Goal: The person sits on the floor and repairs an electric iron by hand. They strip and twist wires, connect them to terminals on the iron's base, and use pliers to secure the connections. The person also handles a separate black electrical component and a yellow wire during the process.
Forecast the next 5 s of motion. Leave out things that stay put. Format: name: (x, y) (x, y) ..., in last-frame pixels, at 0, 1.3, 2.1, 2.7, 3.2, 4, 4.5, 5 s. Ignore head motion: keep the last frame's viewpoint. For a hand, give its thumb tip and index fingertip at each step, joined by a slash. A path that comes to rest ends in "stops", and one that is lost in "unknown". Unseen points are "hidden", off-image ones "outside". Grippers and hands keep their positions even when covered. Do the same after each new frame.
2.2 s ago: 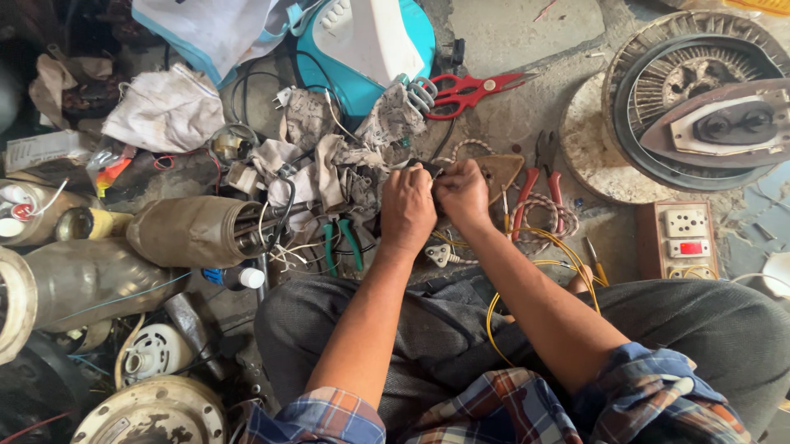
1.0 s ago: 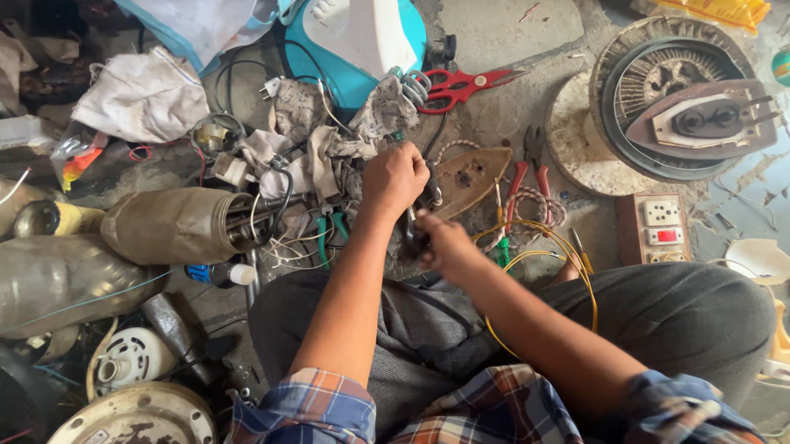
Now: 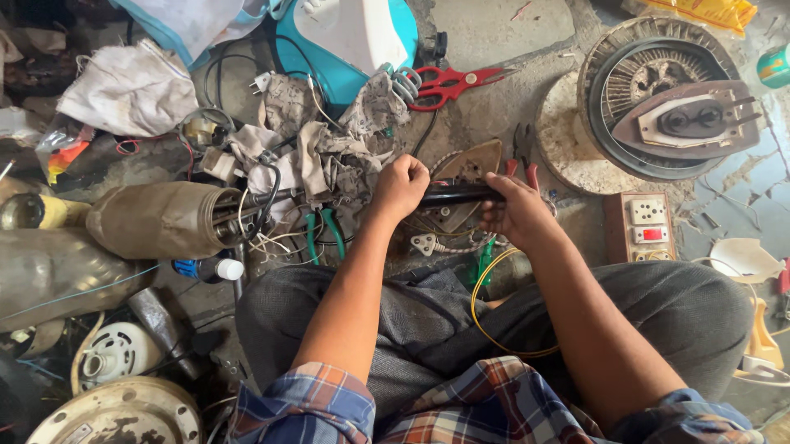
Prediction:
brown metal iron cover: (467, 175) (469, 170) (468, 172) (484, 185) (479, 184) (440, 146) (406, 118) (409, 133)
black iron handle with braided cord: (459, 195) (465, 191) (465, 176) (457, 171) (426, 194) (376, 169) hidden hidden
left hand: (425, 170)/(420, 171) (461, 210)/(440, 175) (453, 199)/(437, 177) (453, 194)/(433, 178) (444, 215)/(436, 199) (420, 187)/(431, 191) (424, 149)/(449, 139) (420, 130)/(441, 119)
right hand: (497, 170)/(486, 181) (488, 144)/(497, 129) (501, 141)/(495, 131) (504, 136)/(501, 136) (483, 167)/(479, 159) (455, 217)/(408, 131) (399, 175)/(396, 117) (532, 124)/(521, 112)

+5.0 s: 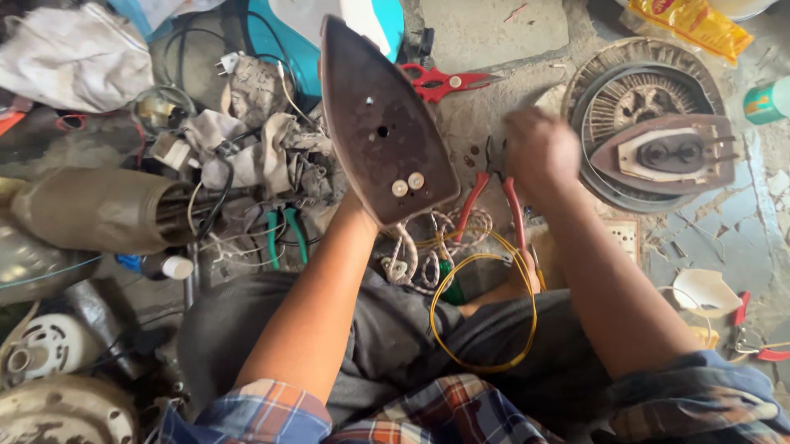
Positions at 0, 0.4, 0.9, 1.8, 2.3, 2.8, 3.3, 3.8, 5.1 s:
brown metal iron cover: (385, 130) (389, 136) (421, 145) (433, 151) (439, 161) (441, 159) (444, 162) (450, 163) (449, 156)
left hand: (395, 131)/(418, 122) (390, 128)/(413, 118) (426, 143)/(455, 149) (448, 151)/(468, 148) (449, 166)/(467, 173) (449, 164)/(468, 168) (449, 164)/(465, 169) (458, 171)/(478, 171) (463, 171)/(485, 170)
right hand: (515, 134)/(505, 120) (482, 156)/(477, 150) (496, 105)/(500, 99) (511, 102)/(504, 98) (441, 135)/(437, 125) (442, 139)/(438, 124) (445, 142)/(444, 116) (505, 105)/(493, 98) (496, 109)/(486, 103)

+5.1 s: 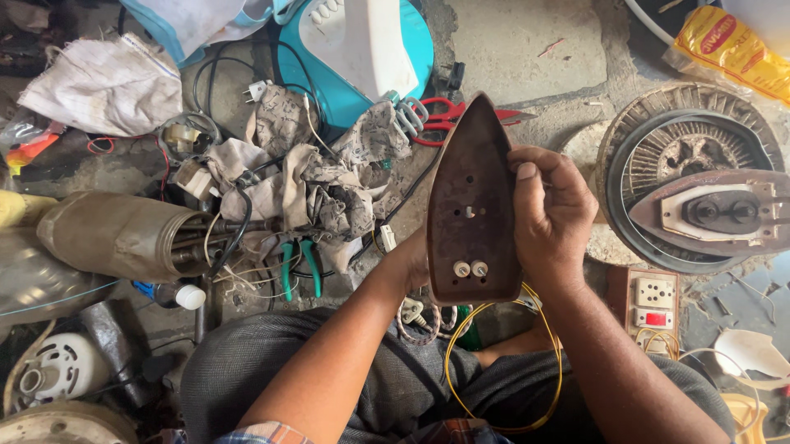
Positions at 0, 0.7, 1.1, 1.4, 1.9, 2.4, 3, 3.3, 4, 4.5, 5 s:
left hand: (488, 222)/(512, 221) (482, 211)/(505, 217) (480, 209)/(505, 213) (481, 210)/(504, 213) (480, 207)/(504, 213) (479, 206)/(502, 215) (478, 212)/(499, 224) (477, 211)/(499, 223) (474, 201)/(504, 216) (471, 214)/(488, 226) (470, 217)/(485, 228)
right hand: (527, 168)/(516, 159) (531, 173)/(519, 163) (525, 171)/(514, 161) (522, 168)/(514, 159) (487, 184)/(483, 166) (482, 191)/(479, 170) (487, 188)/(487, 170) (498, 179)/(498, 161) (483, 192)/(478, 170) (488, 196)/(491, 177) (487, 195)/(490, 176)

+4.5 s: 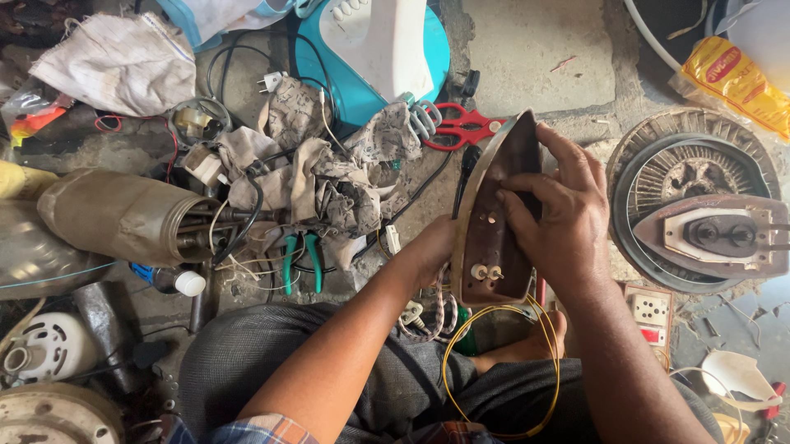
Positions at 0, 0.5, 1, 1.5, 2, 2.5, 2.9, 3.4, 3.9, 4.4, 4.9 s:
left hand: (480, 218)/(496, 232) (478, 221)/(492, 233) (486, 216)/(506, 231) (473, 220)/(489, 231) (473, 217)/(489, 229) (475, 214)/(490, 227) (479, 211)/(496, 225) (478, 207)/(495, 219) stops
right hand: (505, 201)/(509, 182) (503, 200)/(508, 181) (503, 198)/(505, 178) (501, 195)/(505, 176) (500, 190)/(504, 174) (498, 193)/(502, 175) (497, 192)/(507, 178) (492, 188)/(508, 172) stops

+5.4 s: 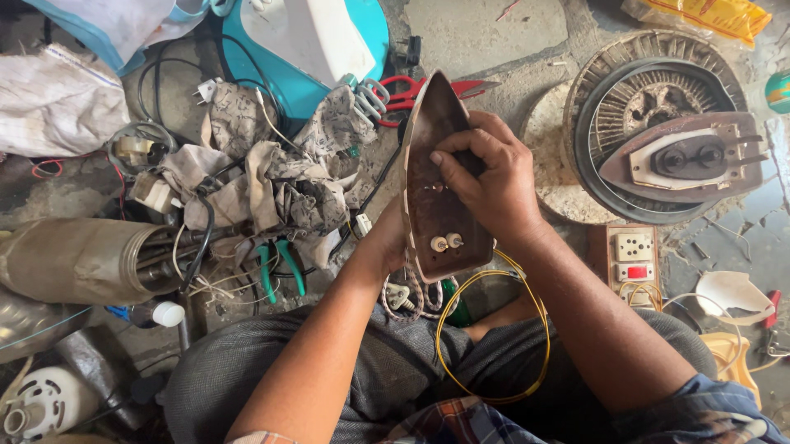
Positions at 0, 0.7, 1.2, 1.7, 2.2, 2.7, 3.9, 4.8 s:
brown metal iron cover: (444, 185) (362, 135) (364, 135) (368, 134) (369, 133) (370, 135) (370, 143) (358, 134)
left hand: (436, 185)/(454, 188) (359, 147)/(382, 137) (362, 150)/(383, 141) (363, 151)/(384, 139) (360, 150)/(385, 139) (359, 151)/(384, 142) (372, 154)/(402, 138) (362, 156)/(376, 145)
right hand: (437, 158)/(447, 149) (527, 129)/(527, 112) (472, 185)/(476, 174) (492, 152)/(490, 142) (489, 160)/(500, 155) (486, 144)/(490, 131) (454, 204)/(454, 193) (464, 208)/(471, 201)

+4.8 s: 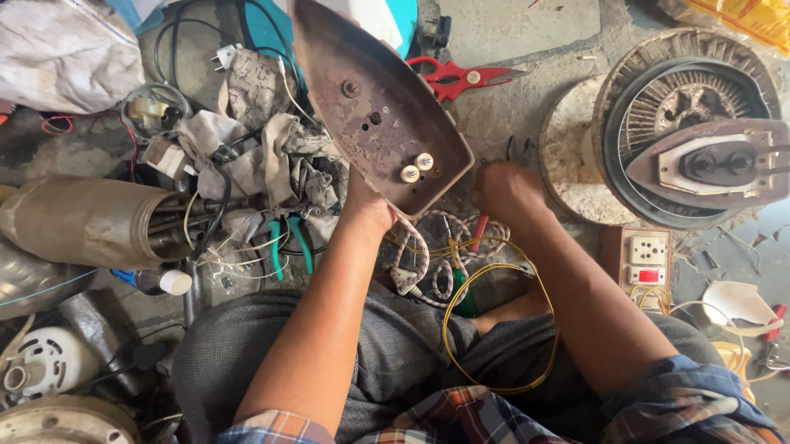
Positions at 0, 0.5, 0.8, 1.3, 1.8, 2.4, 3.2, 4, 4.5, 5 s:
brown metal iron cover: (380, 113) (403, 115) (409, 118) (408, 121) (405, 119) (412, 123) (420, 114) (428, 114) stops
black iron handle with braided cord: hidden hidden hidden hidden hidden hidden (361, 90) (373, 104) (365, 105) (373, 106)
small metal screw: hidden (484, 152) (451, 187) (475, 164) (450, 181) (445, 188) (443, 191) (446, 191) (445, 182) (451, 184)
left hand: (383, 137)/(397, 127) (395, 146)/(414, 143) (395, 141)/(419, 141) (406, 138)/(425, 127) (399, 139)/(421, 134) (398, 138)/(423, 132) (407, 144)/(428, 141) (411, 148)/(430, 143) (405, 146)/(421, 139) (410, 148)/(425, 147)
right hand: (479, 198)/(486, 191) (491, 151)/(500, 144) (461, 191)/(468, 177) (484, 172)/(485, 158) (462, 190)/(456, 174) (452, 198)/(453, 179) (450, 201)/(451, 182) (457, 201)/(455, 184) (456, 189)/(457, 175) (459, 194)/(462, 178)

